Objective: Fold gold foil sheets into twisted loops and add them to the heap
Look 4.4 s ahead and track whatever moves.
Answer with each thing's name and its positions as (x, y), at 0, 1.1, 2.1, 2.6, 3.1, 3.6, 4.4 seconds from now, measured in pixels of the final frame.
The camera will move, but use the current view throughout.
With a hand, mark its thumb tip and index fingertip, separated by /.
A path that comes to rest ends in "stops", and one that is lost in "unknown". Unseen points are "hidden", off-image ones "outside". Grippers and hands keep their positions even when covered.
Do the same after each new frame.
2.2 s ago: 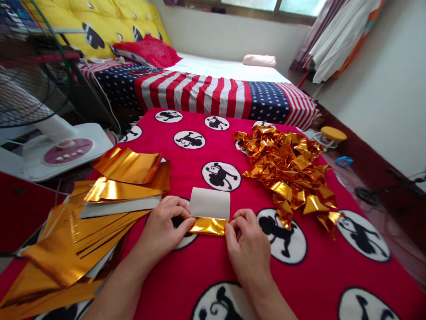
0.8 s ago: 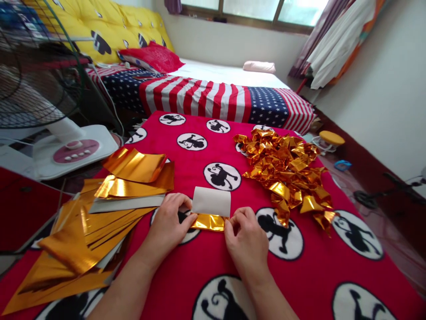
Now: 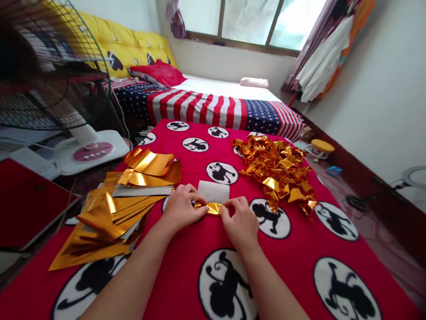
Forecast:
left hand: (206, 206)/(206, 205) (209, 211)/(206, 204) (201, 210)/(205, 204) (199, 208)/(204, 203) (200, 211)/(206, 203) (253, 243)/(248, 206) (222, 218)/(215, 193)
right hand: (225, 206)/(226, 208) (216, 210)/(226, 206) (229, 215)/(225, 208) (195, 230)/(204, 201) (204, 233)/(223, 205) (206, 223)/(210, 200) (209, 231)/(221, 206)

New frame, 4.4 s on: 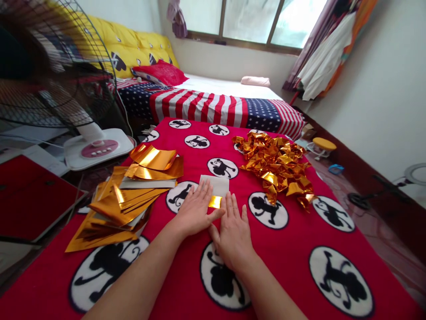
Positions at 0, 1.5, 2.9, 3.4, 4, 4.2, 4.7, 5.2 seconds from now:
gold foil sheet with white back: (215, 191) (222, 190) (218, 201) (216, 200) (218, 195) stops
left hand: (222, 209)/(216, 187) (214, 190)/(212, 190) (215, 192)/(215, 179) stops
right hand: (211, 221)/(222, 198) (241, 187)/(239, 198) (233, 193)/(236, 183) (226, 197)/(228, 187) (229, 194)/(227, 194) (229, 194)/(231, 195) (231, 194)/(236, 193) (232, 194)/(240, 191)

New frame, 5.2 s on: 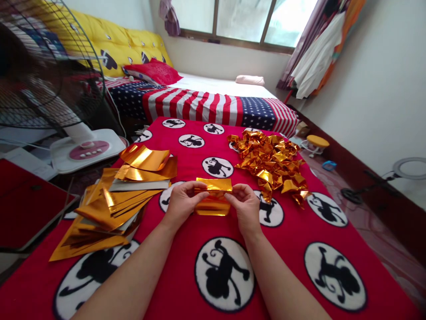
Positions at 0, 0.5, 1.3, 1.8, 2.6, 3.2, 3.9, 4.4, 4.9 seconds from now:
left hand: (211, 194)/(207, 188) (208, 193)/(204, 184) (208, 193)/(204, 185) (208, 193)/(205, 186) (208, 191)/(204, 186) (204, 189)/(205, 190) (204, 191)/(205, 189) (206, 191)/(205, 190) (211, 192)/(207, 191)

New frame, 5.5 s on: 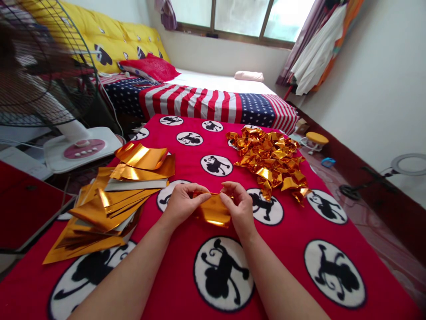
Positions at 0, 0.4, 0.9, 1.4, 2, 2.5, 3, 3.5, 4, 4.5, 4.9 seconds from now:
left hand: (212, 195)/(209, 195) (212, 195)/(211, 194) (209, 191)/(207, 192) (208, 191)/(205, 194) (213, 196)/(211, 197) (207, 193)/(206, 194) (206, 191)/(204, 192) (205, 190)/(204, 192) (205, 190)/(204, 191) (205, 192)/(199, 205) (203, 193)/(201, 200)
right hand: (221, 194)/(223, 189) (221, 194)/(220, 198) (222, 193)/(221, 198) (219, 195)/(219, 200) (217, 197)/(216, 204) (220, 195)/(220, 199) (221, 194)/(219, 198) (225, 193)/(220, 195) (225, 193)/(220, 194) (224, 193)/(221, 197) (225, 196)/(221, 199)

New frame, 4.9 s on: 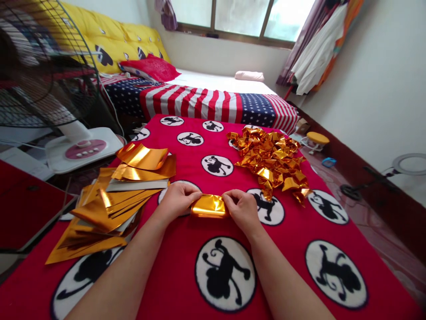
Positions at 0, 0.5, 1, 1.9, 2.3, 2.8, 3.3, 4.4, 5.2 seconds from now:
right hand: (226, 196)/(222, 199) (224, 198)/(220, 202) (226, 199)/(221, 202) (211, 196)/(222, 197) (223, 199)/(223, 199) (227, 202)/(223, 200) (213, 199)/(223, 199) (229, 200)/(227, 198) (221, 198)/(221, 201)

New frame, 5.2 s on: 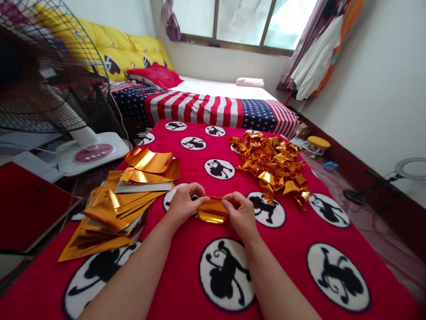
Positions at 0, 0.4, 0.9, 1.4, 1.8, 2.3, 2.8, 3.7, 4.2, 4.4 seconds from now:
gold foil sheet with white back: (213, 211) (213, 216) (214, 215) (213, 210) (212, 211) (213, 210) (213, 212) (221, 198) (207, 190) (214, 191)
left hand: (210, 198)/(204, 198) (215, 205)/(214, 193) (210, 206)/(212, 187) (204, 200)/(203, 183) (210, 201)/(210, 200) (209, 199)/(209, 199) (211, 197)/(211, 199) (204, 187)/(200, 188) (208, 185)/(207, 196) (209, 186)/(207, 197)
right hand: (224, 200)/(223, 203) (219, 203)/(218, 206) (220, 203)/(219, 205) (223, 200)/(223, 202) (223, 200)/(223, 201) (224, 202)/(225, 200) (223, 198)/(223, 202) (235, 192)/(233, 196) (214, 208)/(214, 198) (235, 193)/(229, 185)

